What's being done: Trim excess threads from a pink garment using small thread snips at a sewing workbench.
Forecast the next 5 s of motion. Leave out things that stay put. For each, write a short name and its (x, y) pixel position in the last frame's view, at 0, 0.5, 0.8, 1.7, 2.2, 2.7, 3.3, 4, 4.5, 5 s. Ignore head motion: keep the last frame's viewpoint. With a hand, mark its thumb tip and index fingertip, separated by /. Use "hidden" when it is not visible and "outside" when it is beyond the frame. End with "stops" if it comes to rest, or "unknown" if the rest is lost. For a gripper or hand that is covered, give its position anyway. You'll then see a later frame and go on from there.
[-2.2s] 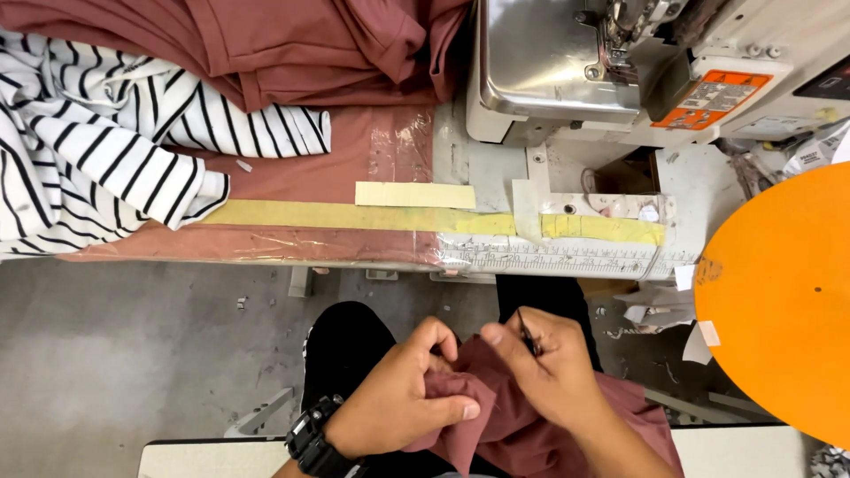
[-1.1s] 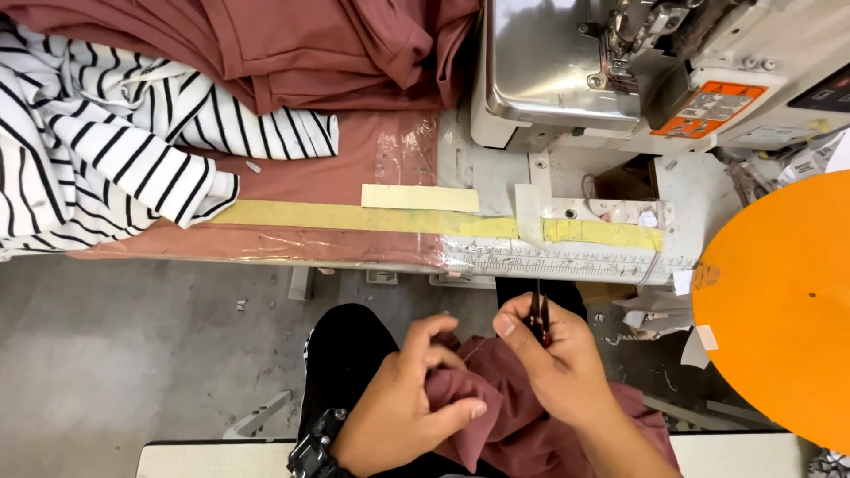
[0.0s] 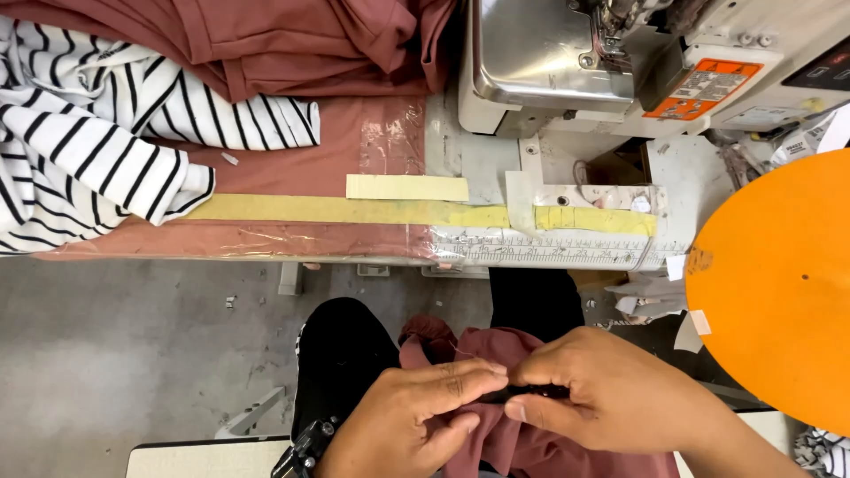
dusty pink garment: (494, 428) (477, 394) (474, 385) (351, 308) (451, 308) (509, 307) (377, 306) (437, 310) (456, 357) (429, 368)
small black thread snips: (525, 393) (495, 399) (406, 438) (457, 294) hidden hidden (475, 225) (519, 273) (546, 292) (640, 294)
left hand: (468, 425)/(495, 380) (394, 412)/(391, 400) (256, 475)/(251, 477) (286, 212)/(285, 194) unknown
right hand: (519, 414)/(550, 410) (463, 431)/(482, 422) (393, 440)/(389, 427) (389, 331)/(418, 290) unknown

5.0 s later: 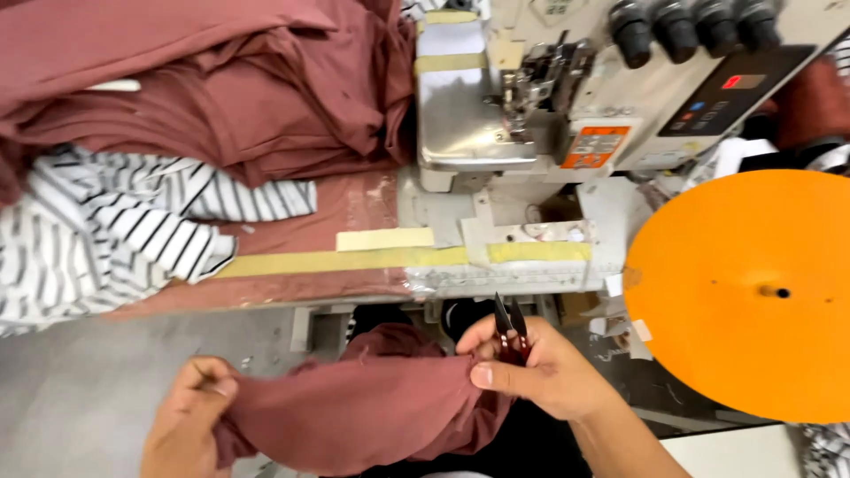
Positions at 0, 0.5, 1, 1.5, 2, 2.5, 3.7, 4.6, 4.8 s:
dusty pink garment: (365, 405) (374, 378) (395, 360) (375, 360) (426, 384) (421, 382) (404, 385) stops
small black thread snips: (511, 332) (533, 343) (586, 344) (523, 350) (522, 333) (529, 331) (544, 368) (474, 356) (491, 340)
left hand: (224, 386)/(228, 379) (472, 382)/(470, 374) (473, 363)/(474, 353) (470, 364)/(469, 350) (438, 366)/(441, 354) (416, 343)/(439, 346) (237, 383)/(188, 369) (367, 380)/(368, 377) (353, 378)/(350, 376)
right hand: (477, 379)/(466, 357) (500, 363)/(491, 361) (571, 340)/(583, 356) (492, 360)/(484, 327) (493, 352)/(487, 343) (499, 347)/(492, 334) (524, 383)/(514, 378) (459, 371)/(450, 355) (467, 359)/(465, 362)

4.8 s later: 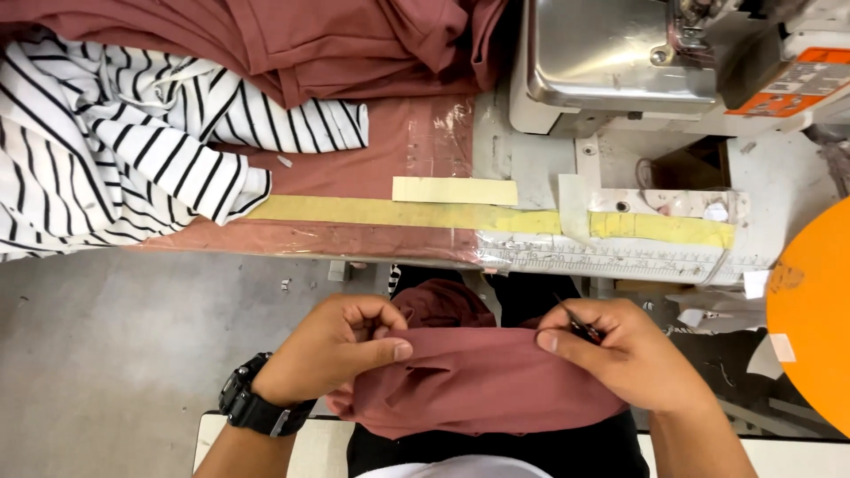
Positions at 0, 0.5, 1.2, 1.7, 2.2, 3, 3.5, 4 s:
dusty pink garment: (465, 372) (471, 367) (469, 366) (443, 366) (437, 365) (441, 364) (421, 341) (404, 322)
small black thread snips: (580, 327) (575, 329) (547, 316) (500, 326) (472, 347) (481, 355) (422, 359) (349, 363)
left hand: (405, 352)/(401, 349) (411, 348)/(411, 344) (415, 338)/(412, 338) (425, 341)/(433, 330) (430, 351)/(437, 337) (435, 350)/(443, 340) unknown
right hand: (547, 345)/(542, 348) (537, 346)/(537, 332) (514, 327)/(511, 330) (494, 352)/(499, 290) (474, 371)/(481, 318) (470, 383)/(469, 336) unknown

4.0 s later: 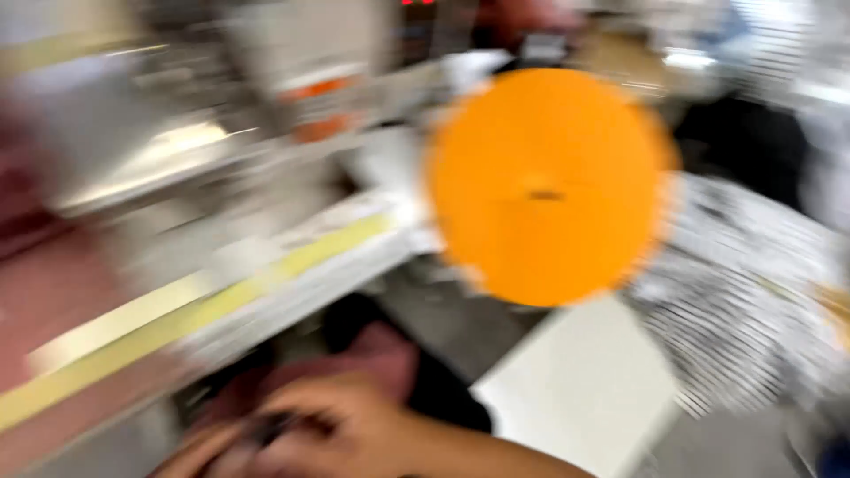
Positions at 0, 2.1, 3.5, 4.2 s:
dusty pink garment: (339, 374) hidden (404, 414) (404, 414)
small black thread snips: (272, 428) hidden (452, 414) (451, 417)
right hand: (291, 450)/(280, 424) (420, 327)/(409, 314) (456, 445)/(459, 391) (454, 448)/(445, 400)

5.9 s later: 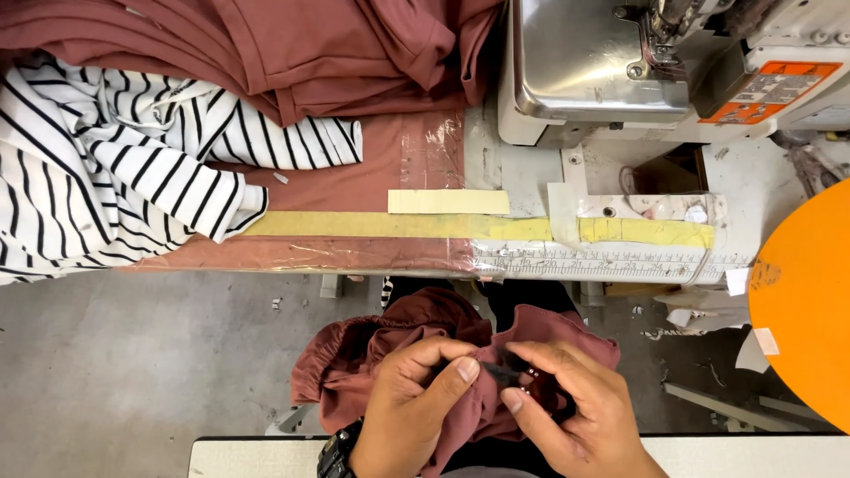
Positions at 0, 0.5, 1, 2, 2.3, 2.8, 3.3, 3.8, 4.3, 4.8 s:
dusty pink garment: (458, 372) (458, 371) (458, 371) (446, 370) (427, 373) (468, 386) (462, 378) (457, 374) stops
small black thread snips: (515, 374) (514, 374) (515, 372) (579, 366) (557, 364) (694, 327) (544, 350) (542, 333) (492, 349) (487, 348)
left hand: (468, 370)/(477, 360) (471, 370)/(479, 364) (470, 371)/(481, 365) (475, 373)/(484, 363) (484, 388)/(494, 374) (478, 368)/(489, 346) (465, 367)/(473, 351) (453, 352)/(467, 344) (451, 352)/(468, 336) (453, 353)/(468, 335)
right hand: (512, 401)/(509, 356) (513, 399)/(509, 353) (513, 398)/(510, 354) (516, 386)/(518, 350) (507, 372)/(499, 364) (653, 321)/(652, 332) (507, 367)/(508, 366) (511, 349)/(515, 303) (494, 379)/(496, 321) (492, 379)/(491, 322)

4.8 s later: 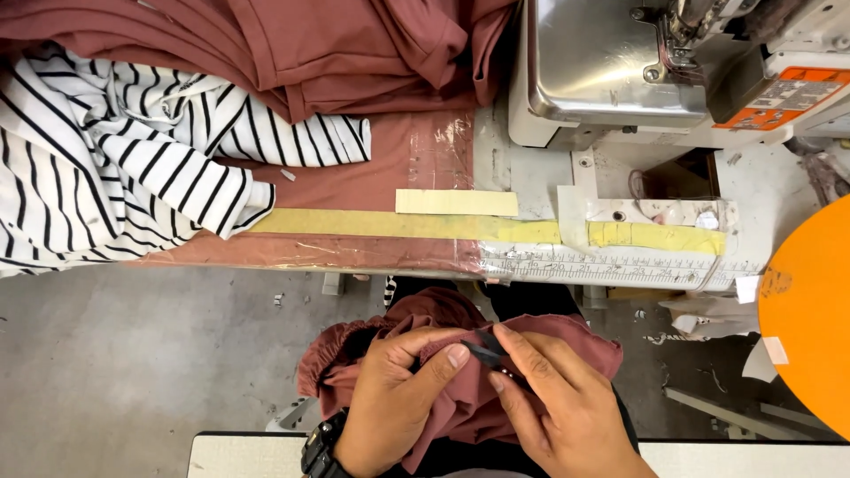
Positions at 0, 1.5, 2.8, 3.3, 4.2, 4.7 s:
small black thread snips: (494, 353) (503, 361) (497, 355) (497, 354) (496, 352) (516, 344)
right hand: (498, 385)/(499, 328) (500, 387)/(497, 334) (495, 383)/(499, 331) (497, 384)/(501, 332) (496, 382)/(494, 333) (512, 373)/(511, 325)

